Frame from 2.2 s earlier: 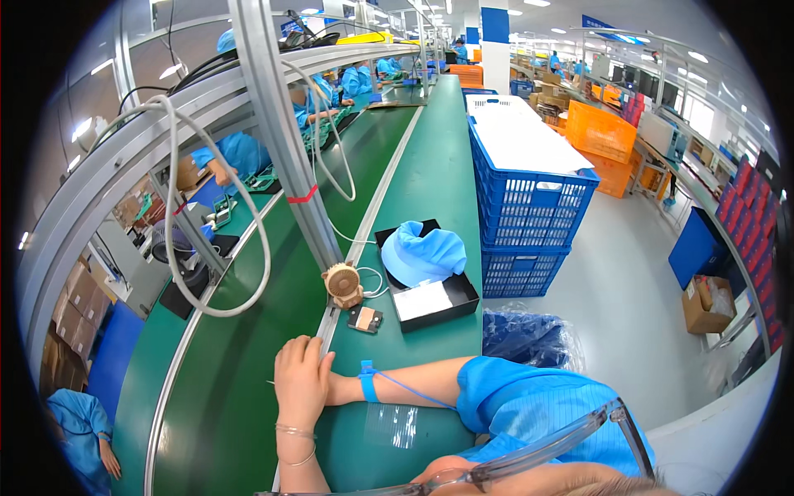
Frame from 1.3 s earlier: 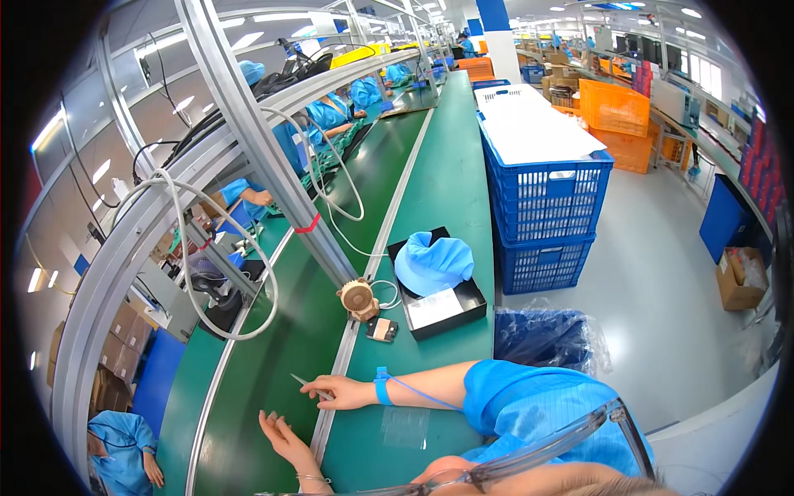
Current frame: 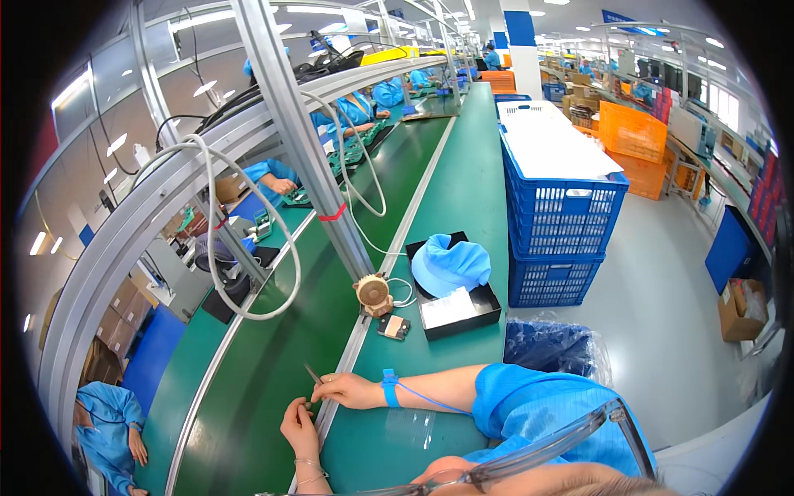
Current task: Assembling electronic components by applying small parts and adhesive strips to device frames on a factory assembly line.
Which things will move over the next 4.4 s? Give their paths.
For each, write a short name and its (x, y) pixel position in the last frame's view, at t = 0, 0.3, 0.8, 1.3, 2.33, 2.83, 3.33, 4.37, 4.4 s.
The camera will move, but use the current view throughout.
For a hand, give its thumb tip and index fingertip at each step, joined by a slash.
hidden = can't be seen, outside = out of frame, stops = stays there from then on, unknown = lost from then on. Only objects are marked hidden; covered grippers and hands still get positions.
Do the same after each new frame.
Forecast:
left hand: (299, 407)/(302, 401) (302, 407)/(306, 402) (308, 408)/(312, 404) (319, 410)/(317, 405) (317, 410)/(314, 410) stops

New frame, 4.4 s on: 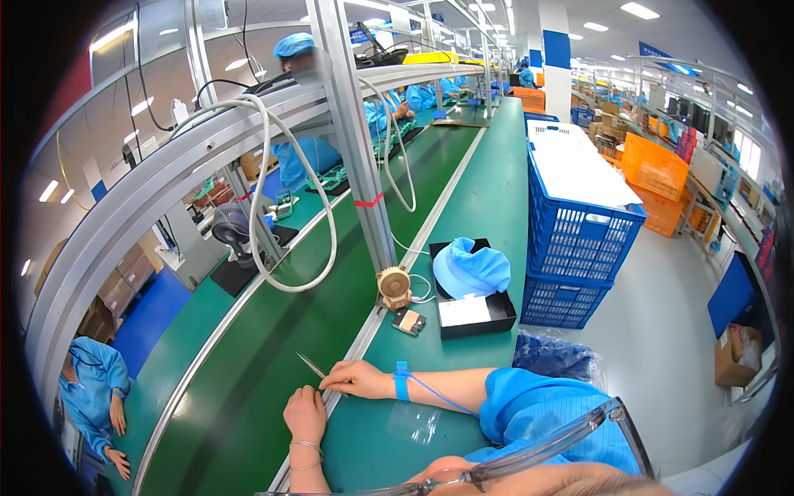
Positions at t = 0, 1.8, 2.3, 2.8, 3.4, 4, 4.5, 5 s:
metal tweezers: (319, 372) (329, 374) (329, 374) (329, 373) (330, 372) (334, 352) (341, 360) (329, 371)

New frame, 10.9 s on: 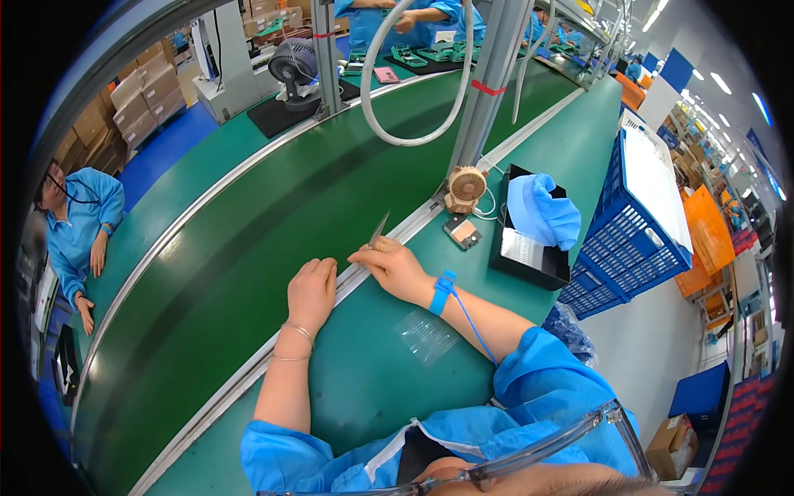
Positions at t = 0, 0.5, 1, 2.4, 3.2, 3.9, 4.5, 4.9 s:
metal tweezers: (375, 237) (367, 243) (358, 251) (330, 256) (340, 255) (399, 214) (567, 213) hidden
right hand: (365, 263)/(355, 260) (361, 271)/(350, 269) (360, 276)/(349, 273) (350, 281)/(331, 267) (358, 273)/(346, 270) (412, 203)/(399, 203) (565, 237)/(551, 207) unknown

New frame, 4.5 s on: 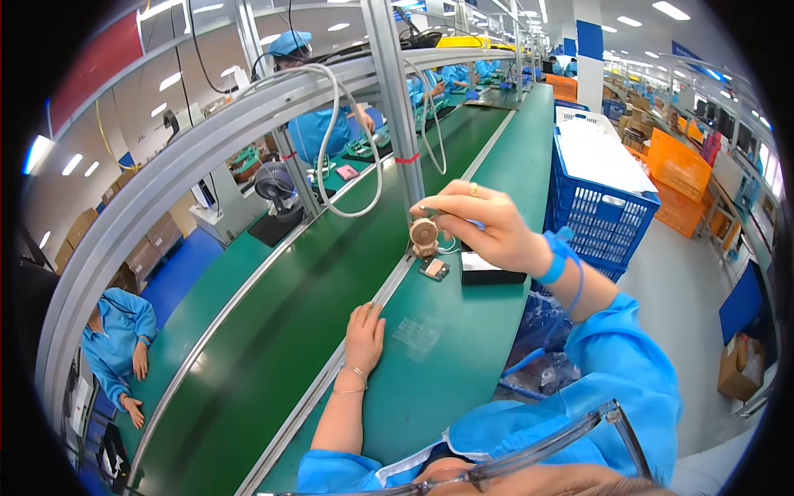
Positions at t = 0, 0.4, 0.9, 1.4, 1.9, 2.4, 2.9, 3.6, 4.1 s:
metal tweezers: (434, 213) outside outside (617, 485) outside (620, 453) (592, 480) (629, 438) (707, 411)
left hand: (384, 324)/(381, 309) (366, 316)/(362, 305) (345, 335)/(344, 326) stops
right hand: (442, 226)/(422, 215) (570, 414)/(571, 438) (619, 474)/outside outside outside (613, 493)/outside (632, 492)/outside (670, 491)/outside unknown

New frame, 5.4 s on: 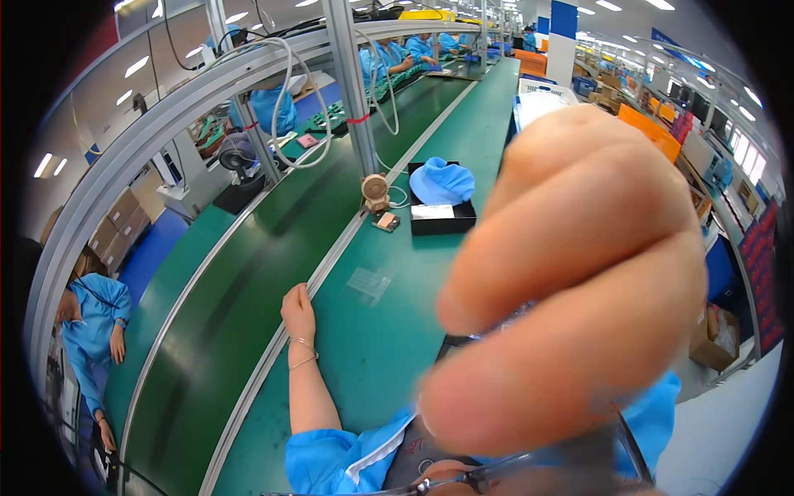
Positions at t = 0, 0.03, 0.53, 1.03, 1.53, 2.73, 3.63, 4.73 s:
metal tweezers: hidden hidden (637, 288) (322, 294) (315, 307) (315, 309) (309, 304) hidden
left hand: (303, 286)/(304, 283) (303, 286)/(304, 283) (304, 287)/(306, 285) (278, 286)/(294, 280) (287, 288)/(300, 286) (289, 290)/(300, 290) (283, 292)/(294, 295) (281, 296)/(295, 293)
right hand: (532, 397)/(514, 421) (563, 413)/(546, 446) (644, 325)/(639, 338) (312, 286)/(306, 293) (306, 297)/(304, 306) (304, 295)/(296, 312) (302, 298)/(295, 312) (412, 297)/(407, 286)

